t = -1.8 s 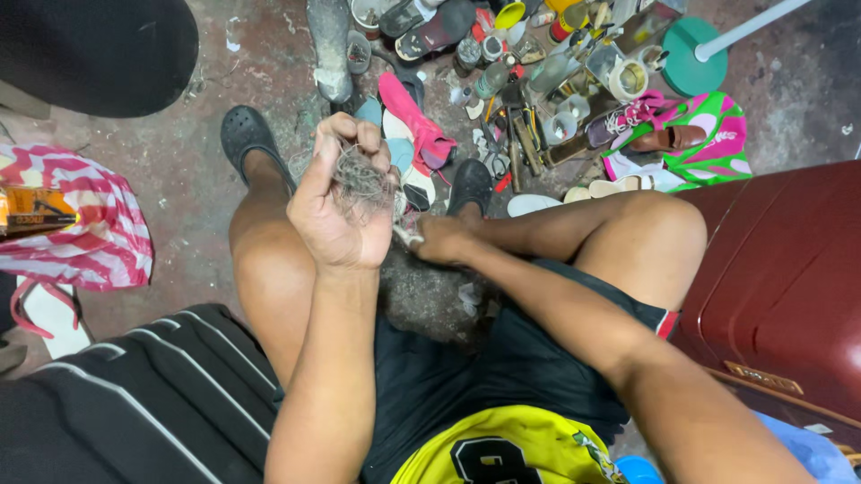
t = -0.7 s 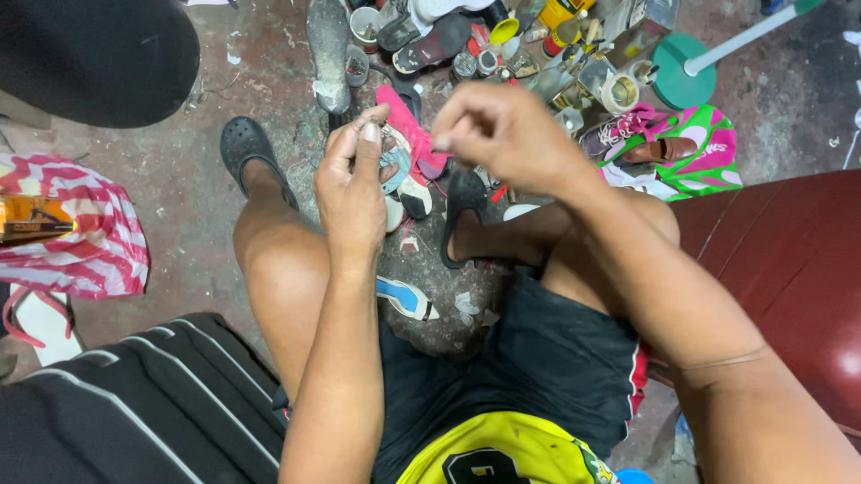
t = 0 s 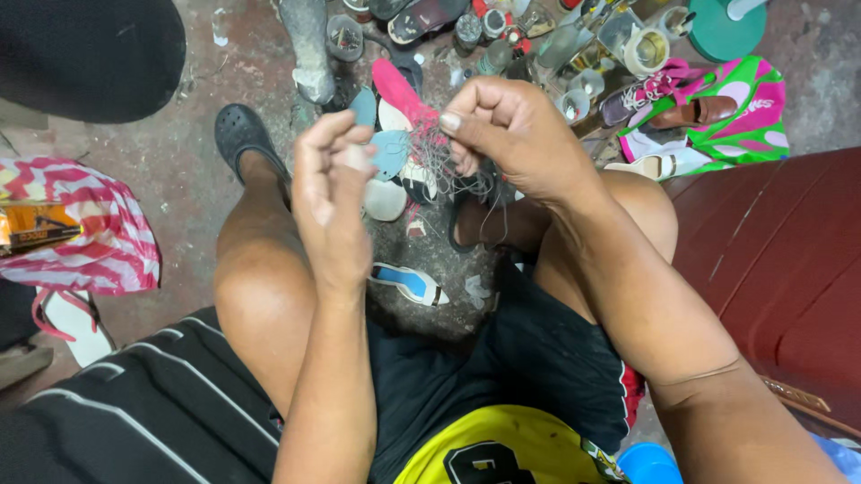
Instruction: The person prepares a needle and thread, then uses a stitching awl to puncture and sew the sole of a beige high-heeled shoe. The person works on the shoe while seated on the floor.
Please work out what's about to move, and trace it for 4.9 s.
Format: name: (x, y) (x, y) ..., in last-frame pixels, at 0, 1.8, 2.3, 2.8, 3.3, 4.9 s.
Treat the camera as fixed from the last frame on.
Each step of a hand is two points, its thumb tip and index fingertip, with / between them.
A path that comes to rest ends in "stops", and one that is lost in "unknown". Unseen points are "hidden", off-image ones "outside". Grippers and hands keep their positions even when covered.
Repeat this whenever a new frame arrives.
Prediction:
tangled bundle of grey thread: (437, 159) (305, 230) (302, 219) (299, 211) (339, 210) (271, 192)
left hand: (358, 151)/(351, 120) (100, 151)/(108, 120) outside/(28, 163) (46, 134)/(92, 94) (157, 152)/(245, 95) (108, 144)/(136, 147)
right hand: (446, 121)/(450, 132) (649, 10)/(642, 20) unknown

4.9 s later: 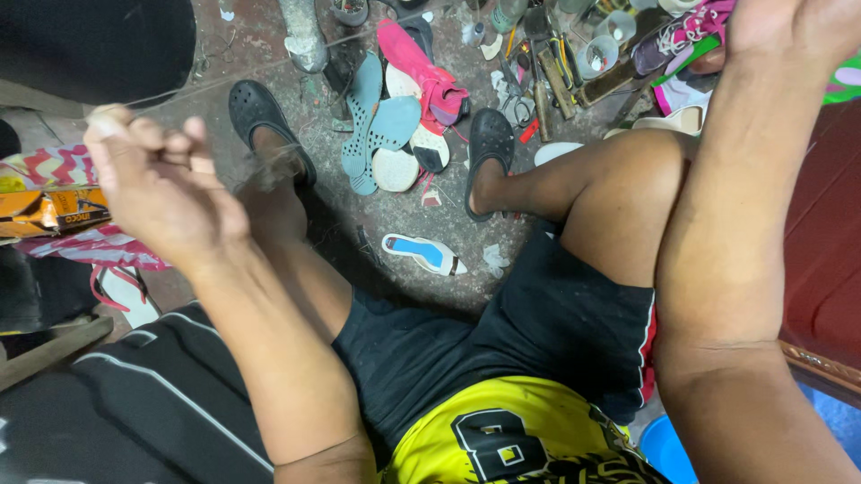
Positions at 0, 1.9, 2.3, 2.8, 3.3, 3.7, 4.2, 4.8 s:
tangled bundle of grey thread: (273, 164) hidden hidden (421, 149) (391, 106) (399, 97) (480, 128) (415, 112)
left hand: (110, 120)/(137, 122) (136, 150)/(165, 166) (310, 36)/(336, 77) (397, 132)/(392, 104) (376, 95)/(379, 105) (306, 61)/(314, 86) (426, 121)/(422, 79) (393, 79)/(402, 91)

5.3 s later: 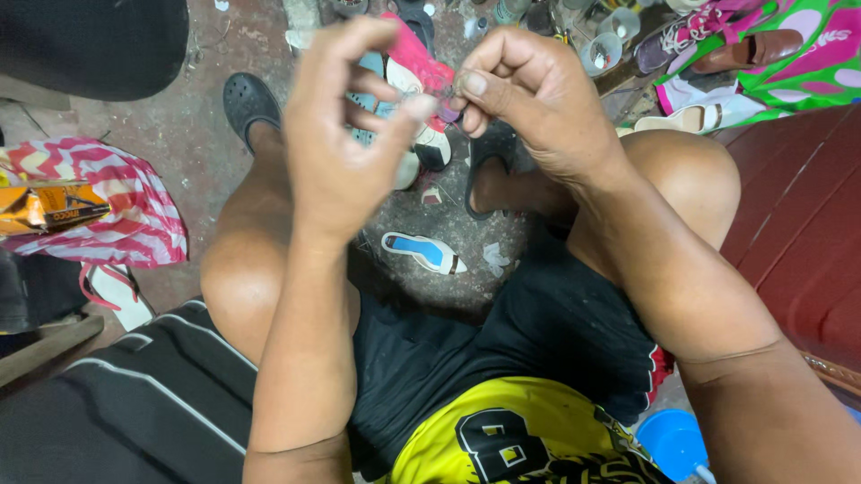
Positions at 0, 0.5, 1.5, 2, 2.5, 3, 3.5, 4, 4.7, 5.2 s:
tangled bundle of grey thread: (451, 102) (446, 109) (452, 124) (447, 116) (479, 148) (447, 135) (454, 114) (448, 119) (461, 145) (457, 151)
left hand: (393, 91)/(384, 60) (431, 100)/(430, 93) (441, 113)/(431, 110) (434, 111)/(425, 111) (453, 140)/(452, 139) (431, 121)/(425, 119) (437, 114)/(432, 109) (436, 118)/(432, 115) (445, 123)/(440, 112) (447, 133)/(442, 127)
right hand: (473, 80)/(470, 87) (459, 108)/(465, 102) (465, 89)/(472, 84) (460, 100)/(468, 89) (462, 90)/(466, 82) (464, 117)/(471, 112) (464, 101)/(467, 99) (459, 109)/(464, 106) (459, 102)/(464, 114) (460, 121)/(470, 120)

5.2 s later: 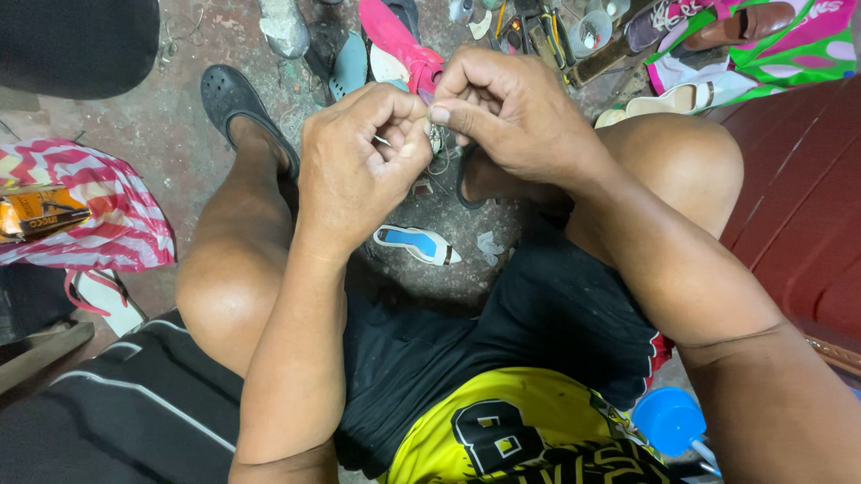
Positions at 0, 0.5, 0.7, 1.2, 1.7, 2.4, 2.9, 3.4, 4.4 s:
tangled bundle of grey thread: (436, 140) (428, 122) (430, 127) (432, 127) (432, 126) (432, 140) (432, 119) (436, 139) (430, 118)
left hand: (425, 121)/(418, 115) (412, 110)/(398, 114) (417, 120)/(401, 125) (412, 117)/(407, 103) (420, 115)/(414, 110) stops
right hand: (437, 108)/(449, 107) (435, 114)/(443, 106) (443, 121)/(448, 114) (458, 116)/(463, 112) (452, 116)/(454, 110) (442, 120)/(449, 101) (450, 108)/(454, 103) (444, 119)/(448, 106) (460, 107)/(460, 98)

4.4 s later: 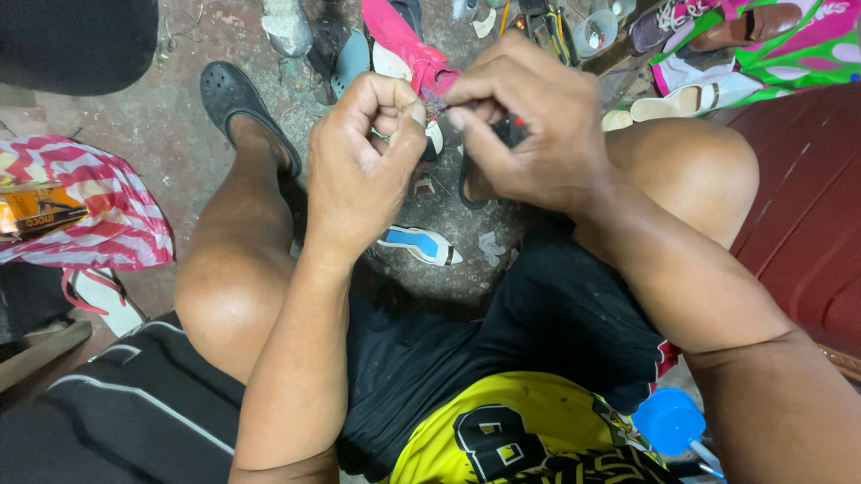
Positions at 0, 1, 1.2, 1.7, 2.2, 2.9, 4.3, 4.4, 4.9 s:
tangled bundle of grey thread: (433, 118) (423, 143) (436, 138) (430, 136) (428, 142) (430, 148) (422, 157) (424, 156) (434, 145)
left hand: (419, 111)/(415, 111) (400, 116)/(394, 103) (424, 135)/(416, 80) (419, 124)/(409, 76) (420, 128)/(403, 110) (423, 145)/(413, 120) (411, 154)/(401, 148) (413, 154)/(403, 144) (427, 151)/(417, 138)
right hand: (465, 107)/(464, 98) (458, 111)/(457, 115) (464, 107)/(458, 115) (446, 121)/(452, 115) (468, 96)/(465, 82) (450, 147)/(448, 138) (452, 131)/(459, 129) (446, 140)/(452, 137) (446, 139)/(446, 127)

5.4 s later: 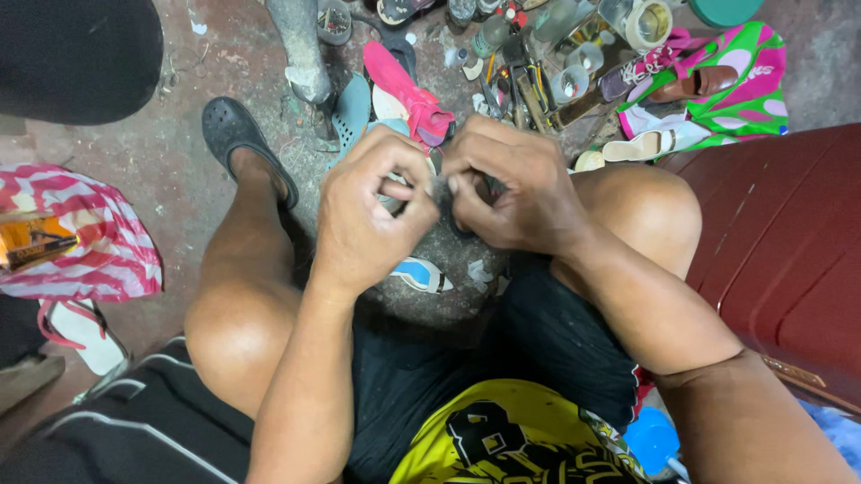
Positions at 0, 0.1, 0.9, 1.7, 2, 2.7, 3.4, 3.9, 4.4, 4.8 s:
tangled bundle of grey thread: (439, 186) (435, 186) (421, 151) (452, 147) (448, 118) (437, 128) (441, 121) (438, 127) (435, 149) (432, 155)
left hand: (430, 186)/(422, 175) (418, 170)/(409, 163) (410, 148)/(406, 140) (405, 99)/(391, 67) (431, 97)/(424, 70) (424, 111)/(399, 70) (428, 119)/(406, 72) (425, 123)/(413, 81) (432, 127)/(423, 113) (427, 148)/(423, 130)
right hand: (457, 179)/(454, 173) (455, 184)/(453, 177) (428, 154)/(439, 142) (468, 131)/(475, 137) (463, 123)/(464, 116) (465, 131)/(467, 129) (465, 96)/(459, 106) (452, 117)/(445, 105) (448, 122)/(445, 112) (440, 132)/(444, 125)

